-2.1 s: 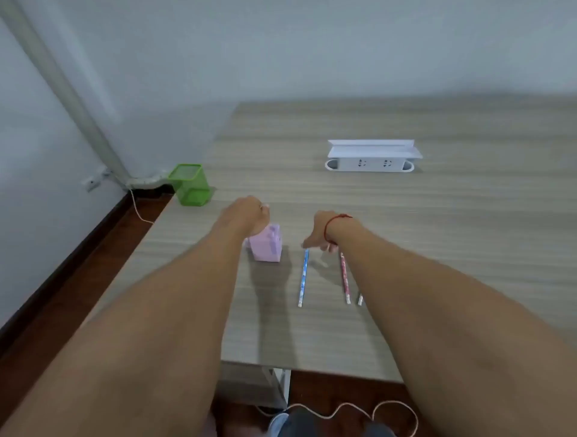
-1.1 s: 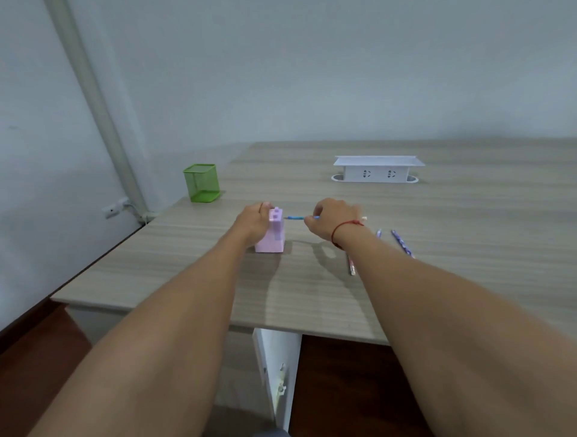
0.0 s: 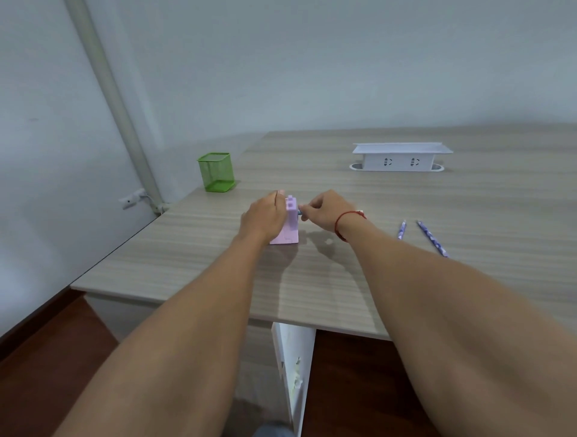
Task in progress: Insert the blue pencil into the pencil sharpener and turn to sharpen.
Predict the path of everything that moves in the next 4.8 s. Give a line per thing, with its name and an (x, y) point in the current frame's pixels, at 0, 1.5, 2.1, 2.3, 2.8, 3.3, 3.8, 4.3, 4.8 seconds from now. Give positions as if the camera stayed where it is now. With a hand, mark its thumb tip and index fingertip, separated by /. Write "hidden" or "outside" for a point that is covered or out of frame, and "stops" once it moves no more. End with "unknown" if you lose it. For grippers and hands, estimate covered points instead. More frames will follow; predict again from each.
pink hand-crank pencil sharpener: (288, 222) (276, 216) stops
left hand: (278, 190)/(283, 204) (251, 226)/(258, 235) (255, 223)/(255, 229) (249, 204)/(251, 206) (248, 210)/(247, 211) (256, 233)/(253, 239) (238, 196)/(249, 194) (246, 223)/(247, 222) (251, 220)/(255, 222)
right hand: (301, 205)/(304, 222) (273, 223)/(274, 193) (276, 224)/(275, 199) (278, 224)/(277, 201) (276, 223)/(275, 205) (274, 217)/(272, 206) (273, 212)/(275, 203) (273, 218)/(271, 205) (274, 212)/(272, 199)

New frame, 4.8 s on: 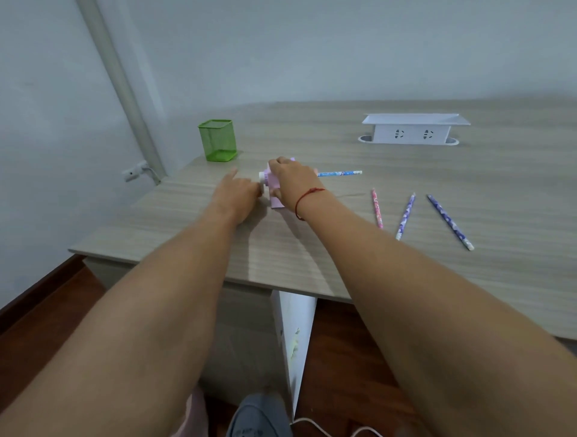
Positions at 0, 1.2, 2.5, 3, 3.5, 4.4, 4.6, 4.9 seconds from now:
left hand: (253, 189)/(257, 193) (246, 198)/(252, 198) (250, 195)/(252, 200) (253, 192)/(254, 192) (250, 152)/(245, 166) (256, 195)/(254, 201) (256, 192)/(252, 196) (241, 167)/(245, 167)

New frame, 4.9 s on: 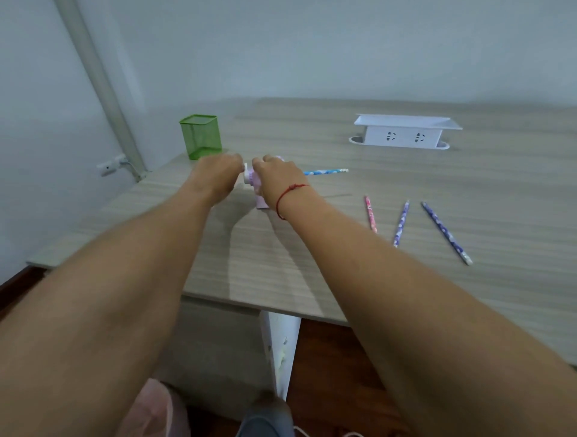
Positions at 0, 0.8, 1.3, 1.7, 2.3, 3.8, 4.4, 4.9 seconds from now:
left hand: (225, 168)/(230, 168) (234, 188)/(234, 187) (239, 193)/(236, 196) (219, 164)/(232, 165) (238, 197)/(236, 199) (240, 190)/(238, 193) (228, 163)/(228, 166) (238, 194)/(237, 198)

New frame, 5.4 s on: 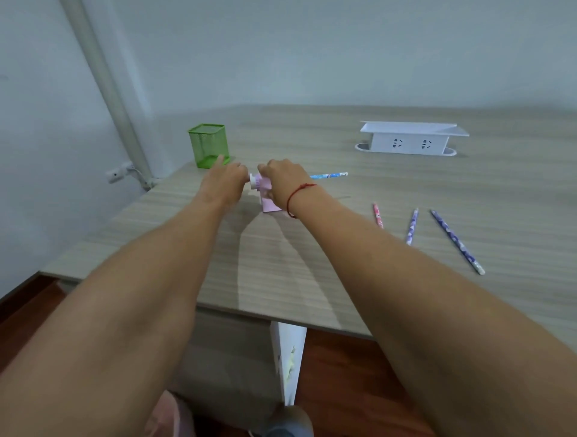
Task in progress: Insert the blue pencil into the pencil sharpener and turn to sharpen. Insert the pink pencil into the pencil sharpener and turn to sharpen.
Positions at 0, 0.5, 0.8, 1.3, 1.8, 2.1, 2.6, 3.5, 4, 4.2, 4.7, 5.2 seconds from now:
pink hand-crank pencil sharpener: (270, 191) (271, 188) (268, 191) (269, 190) (271, 187) (272, 187) (274, 188) (287, 201) stops
blue patterned pencil: (321, 177) (321, 177) (321, 177) (321, 177) (317, 175) (314, 180) (366, 184) (352, 236) (358, 236) stops
pink patterned pencil: (379, 218) (379, 218) (379, 218) (379, 218) (379, 218) (379, 218) (379, 218) (391, 217) (395, 217) (370, 191) (353, 196) (348, 199)
light purple patterned pencil: (412, 228) (412, 228) (412, 228) (412, 228) (412, 228) (412, 228) (412, 228) (412, 228) (432, 223) (440, 228) (470, 251) (470, 251)
left hand: (231, 179)/(240, 181) (236, 164)/(236, 170) (247, 204)/(243, 210) (244, 196)/(245, 202) (242, 190)/(244, 194) (272, 159)/(272, 175) (269, 163)/(274, 178) (278, 173)/(283, 190) stops
right hand: (266, 179)/(267, 170) (270, 186)/(268, 176) (265, 181)/(265, 171) (266, 181)/(265, 170) (308, 170)/(297, 172) (304, 171)/(298, 171) (362, 172)/(354, 171) (345, 209)/(356, 204) (373, 200)/(375, 203) (352, 185)/(347, 184) (339, 187)/(331, 191) (325, 191)/(318, 197)

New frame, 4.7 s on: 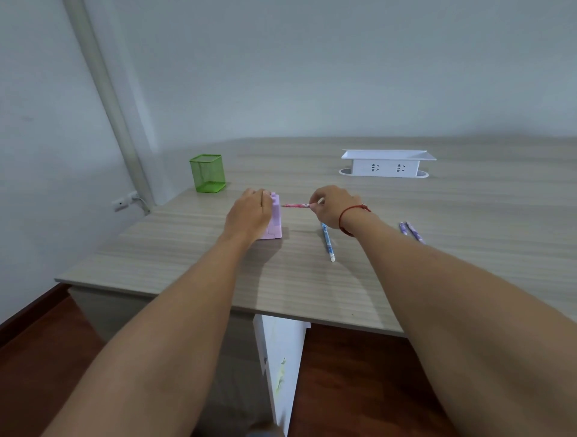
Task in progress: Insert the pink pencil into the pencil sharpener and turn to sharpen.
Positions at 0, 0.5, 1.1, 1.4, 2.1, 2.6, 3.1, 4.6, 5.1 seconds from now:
pink hand-crank pencil sharpener: (272, 217) (273, 218) (270, 215) (270, 218) (259, 218) (259, 217) (255, 213) (252, 211) (252, 208)
pink patterned pencil: (319, 205) (318, 209) (308, 208) (309, 211) (302, 200) stops
left hand: (263, 192)/(268, 207) (264, 193)/(268, 205) (262, 190)/(268, 200) (263, 193)/(267, 204) (231, 230)/(246, 227) (235, 224)/(238, 231) (229, 218)/(235, 224) (234, 227)/(231, 232) (226, 189)/(229, 194)
right hand: (315, 202)/(309, 206) (304, 206)/(298, 212) (288, 205)/(287, 217) (287, 207)/(288, 219) (258, 213)/(257, 188) (257, 213)/(253, 203) (259, 221)/(250, 199) (254, 215)/(245, 194) (255, 210)/(247, 195)

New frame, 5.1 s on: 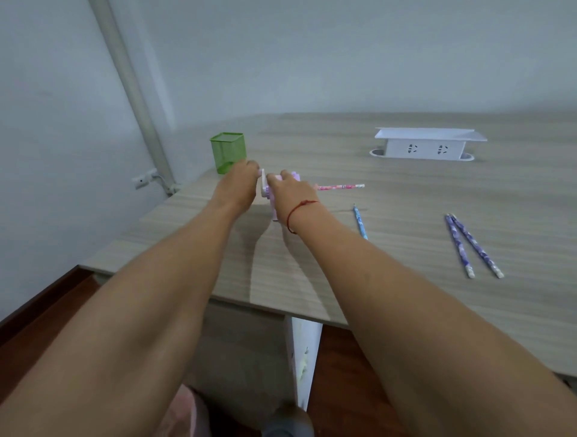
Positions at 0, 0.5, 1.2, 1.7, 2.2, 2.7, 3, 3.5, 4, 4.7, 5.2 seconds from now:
left hand: (250, 173)/(253, 178) (252, 183)/(249, 188) (253, 199)/(255, 197) (253, 163)/(253, 168) (259, 206)/(257, 209) (254, 166)/(250, 175) (251, 186)/(248, 195) (259, 203)/(253, 201) (249, 170)/(247, 177) (253, 201)/(253, 200) (253, 166)/(246, 175)
right hand: (282, 197)/(273, 180) (274, 205)/(272, 184) (279, 196)/(274, 184) (276, 193)/(273, 181) (279, 199)/(273, 181) (278, 192)/(272, 181) (275, 192)/(271, 179) (278, 196)/(271, 179) (273, 181)/(271, 174) (276, 191)/(269, 176) (275, 181)/(273, 177)

